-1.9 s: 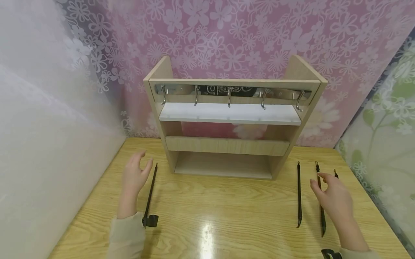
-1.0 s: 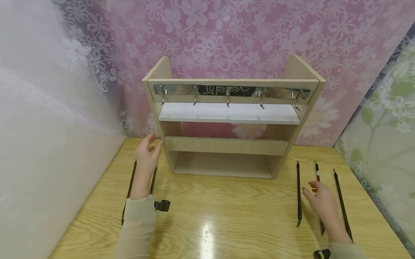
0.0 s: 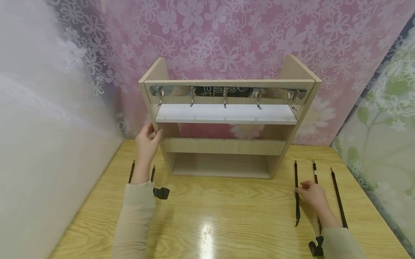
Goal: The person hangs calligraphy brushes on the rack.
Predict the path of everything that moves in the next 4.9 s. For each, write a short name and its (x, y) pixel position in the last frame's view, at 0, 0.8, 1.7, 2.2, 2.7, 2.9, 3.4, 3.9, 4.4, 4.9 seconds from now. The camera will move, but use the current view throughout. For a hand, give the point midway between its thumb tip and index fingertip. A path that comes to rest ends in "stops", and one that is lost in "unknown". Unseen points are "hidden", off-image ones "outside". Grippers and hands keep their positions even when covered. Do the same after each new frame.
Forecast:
black calligraphy brush: (297, 194) (297, 193) (297, 193) (299, 189) (309, 180) (312, 178) (313, 171) (310, 168) (305, 165) (300, 162)
right hand: (304, 186) (303, 186) (305, 183) (306, 180) (315, 176) (318, 174) (319, 169) (315, 168) (309, 166) (305, 164)

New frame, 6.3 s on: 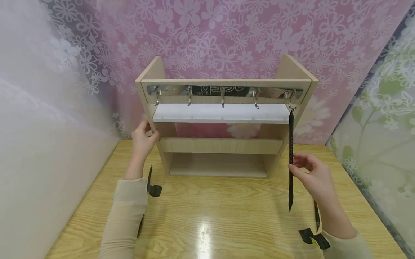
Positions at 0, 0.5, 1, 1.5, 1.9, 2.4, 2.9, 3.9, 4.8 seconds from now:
black calligraphy brush: (291, 159) (291, 159) (288, 158) (284, 154) (282, 151) (280, 147) (278, 144) stops
right hand: (295, 160) (295, 159) (292, 158) (288, 158) (286, 155) (283, 153) (282, 149) stops

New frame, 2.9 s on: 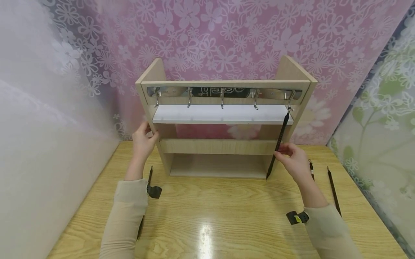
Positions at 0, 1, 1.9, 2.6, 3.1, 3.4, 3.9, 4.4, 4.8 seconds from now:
right hand: (282, 150) (281, 148) (281, 148) (281, 148) (284, 151) (289, 152) (295, 156) (304, 161) (311, 165)

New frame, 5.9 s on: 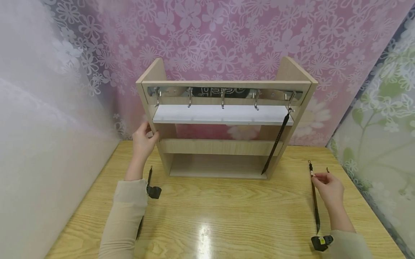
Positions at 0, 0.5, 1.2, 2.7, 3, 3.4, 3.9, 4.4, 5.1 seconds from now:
brown calligraphy brush with white label: (314, 198) (314, 198) (314, 198) hidden hidden (314, 195) (312, 189) (308, 181) (301, 173)
right hand: (319, 176) (322, 179) (322, 184) unknown

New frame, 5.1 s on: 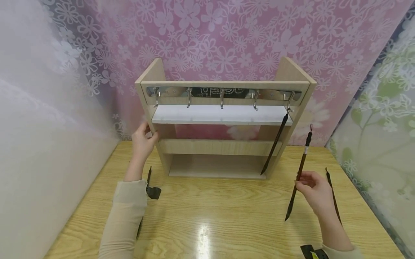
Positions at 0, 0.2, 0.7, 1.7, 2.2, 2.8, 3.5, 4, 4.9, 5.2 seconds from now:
brown calligraphy brush with white label: (300, 173) (295, 171) (281, 166) (260, 156) (258, 156) (258, 156) (255, 155) (252, 152) (248, 145) (248, 144)
right hand: (302, 177) (297, 176) (285, 172) (265, 164) (263, 163) (263, 162) (260, 161) (257, 159) (252, 152) (252, 152)

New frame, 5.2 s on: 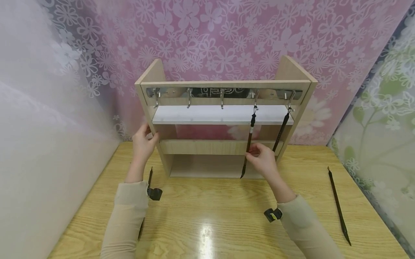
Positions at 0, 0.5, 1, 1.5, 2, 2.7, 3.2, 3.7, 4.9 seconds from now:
right hand: (253, 152) (253, 151) (253, 150) (258, 154) (264, 159) (274, 166) (282, 169) (292, 172) (329, 185)

